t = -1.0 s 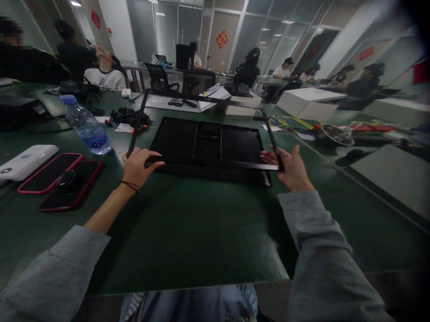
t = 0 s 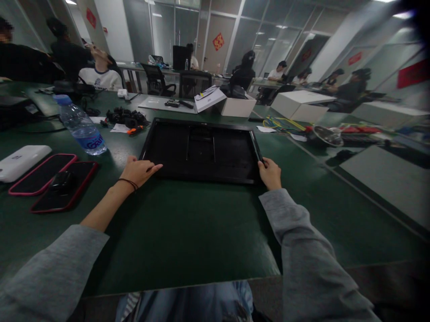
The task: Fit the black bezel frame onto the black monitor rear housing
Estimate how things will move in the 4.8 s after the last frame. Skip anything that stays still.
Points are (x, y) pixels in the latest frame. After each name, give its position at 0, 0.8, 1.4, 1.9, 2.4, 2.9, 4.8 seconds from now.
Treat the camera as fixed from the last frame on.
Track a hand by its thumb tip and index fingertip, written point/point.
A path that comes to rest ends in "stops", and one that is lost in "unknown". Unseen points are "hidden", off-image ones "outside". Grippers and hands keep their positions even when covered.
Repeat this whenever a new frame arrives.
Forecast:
black monitor bezel frame: (201, 148) (197, 146) (197, 149) (196, 151) (196, 150) (196, 150) (296, 152)
black monitor rear housing: (201, 150) (201, 150) (201, 150) (201, 150) (201, 150) (201, 150) (295, 153)
left hand: (161, 167)/(152, 175) (137, 158)/(137, 150) (139, 159)/(136, 154) (139, 157)/(134, 153) (166, 168)/(163, 153) (163, 166)/(162, 154) (135, 156)/(135, 154)
right hand: (259, 163)/(260, 159) (256, 162)/(257, 156) (255, 162)/(256, 156) (253, 162)/(255, 155) (229, 162)/(238, 147) (240, 158)/(247, 147) (291, 164)/(306, 150)

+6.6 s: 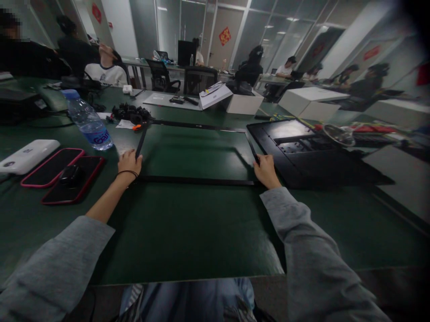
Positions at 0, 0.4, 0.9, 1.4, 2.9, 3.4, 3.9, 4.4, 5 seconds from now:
black monitor bezel frame: (198, 152) (197, 159) (201, 148) (210, 125) (204, 150) (211, 103) (203, 76) (211, 123) (205, 144)
black monitor rear housing: (304, 153) (304, 153) (304, 153) (304, 153) (304, 153) (304, 152) (259, 140) (205, 147) (205, 147)
left hand: (140, 156)/(140, 153) (143, 160)/(142, 156) (139, 155)/(139, 148) (143, 150)/(133, 134) (167, 168)/(165, 165) (160, 154)/(156, 152) (153, 149)/(149, 147) (161, 159)/(159, 154) (166, 170)/(165, 166)

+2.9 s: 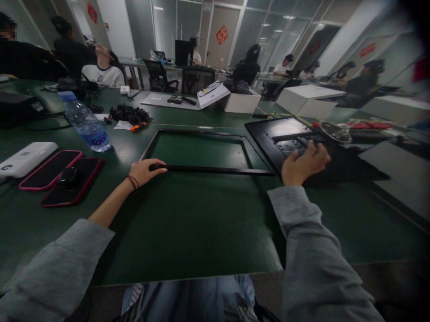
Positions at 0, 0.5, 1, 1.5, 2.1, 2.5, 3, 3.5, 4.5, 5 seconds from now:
black monitor bezel frame: (203, 149) (208, 103) (200, 76) (209, 123) (203, 143) (203, 145) (204, 146) (199, 147) stops
black monitor rear housing: (301, 149) (301, 150) (257, 139) (202, 147) stops
left hand: (165, 169)/(164, 166) (159, 154)/(155, 152) (152, 149)/(147, 148) (160, 159)/(157, 154) (164, 170)/(164, 166) (157, 160)/(156, 153) (149, 156)/(147, 155) (144, 156)/(138, 155) (158, 160)/(158, 147) (151, 159)/(139, 145)
right hand: (294, 155)/(310, 143) (316, 177)/(348, 178) (271, 160)/(289, 151) (282, 145)/(270, 144) (259, 158)/(262, 147) (257, 159)/(260, 149) (261, 158)/(263, 154) (257, 159)/(258, 154) (257, 155)/(264, 143) (255, 159)/(261, 151)

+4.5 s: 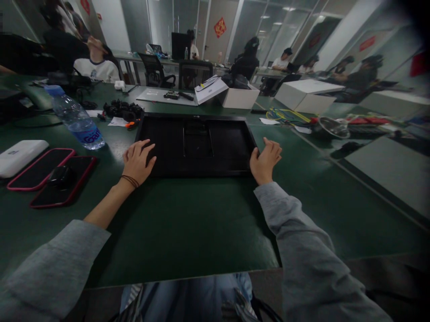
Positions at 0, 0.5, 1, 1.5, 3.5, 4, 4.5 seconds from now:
black monitor bezel frame: (196, 144) (195, 144) (192, 145) (211, 140) (208, 123) (200, 141) (202, 128)
black monitor rear housing: (197, 145) (197, 145) (192, 146) (211, 140) (295, 145) stops
left hand: (154, 157)/(153, 145) (146, 156)/(134, 142) (130, 151)/(127, 147) (132, 152)/(128, 147) (137, 148)/(129, 137) (143, 152)/(141, 153) (135, 143)/(135, 148)
right hand: (254, 151)/(262, 139) (253, 156)/(259, 148) (246, 155)/(251, 147) (260, 153)/(267, 145) (275, 146)/(292, 133) (259, 153)/(262, 147) (272, 147)/(275, 143)

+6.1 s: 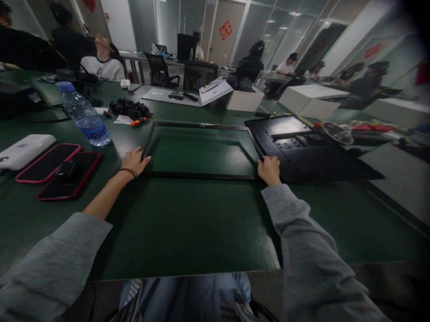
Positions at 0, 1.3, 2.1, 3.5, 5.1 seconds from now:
black monitor bezel frame: (203, 149) (208, 120) (209, 119) (198, 126) (198, 144)
left hand: (150, 157)/(148, 155) (142, 145)/(133, 136) (142, 146)/(135, 135) (138, 144)/(135, 136) (163, 162)/(157, 159)
right hand: (259, 161)/(260, 159) (264, 153)/(270, 146) (266, 154)/(270, 147) (259, 156)/(263, 150) (313, 174)/(355, 172)

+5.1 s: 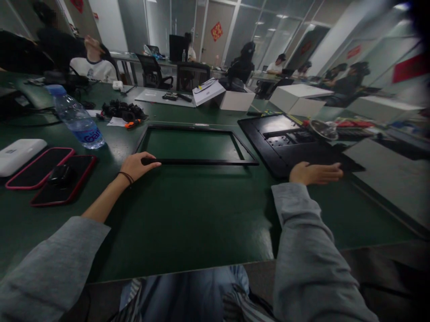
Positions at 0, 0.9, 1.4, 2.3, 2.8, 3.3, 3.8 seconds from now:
black monitor bezel frame: (193, 144) (211, 127) (200, 136) (198, 141) stops
black monitor rear housing: (289, 145) (243, 134) (196, 142) stops
left hand: (159, 163)/(153, 160) (156, 156)/(150, 153) (159, 159)/(152, 155) (165, 170)/(157, 166) (161, 169)/(155, 164) stops
right hand: (302, 169)/(338, 165) (260, 154)/(275, 144) (266, 144)/(260, 145) (254, 154)/(258, 144) (251, 158)/(252, 149) stops

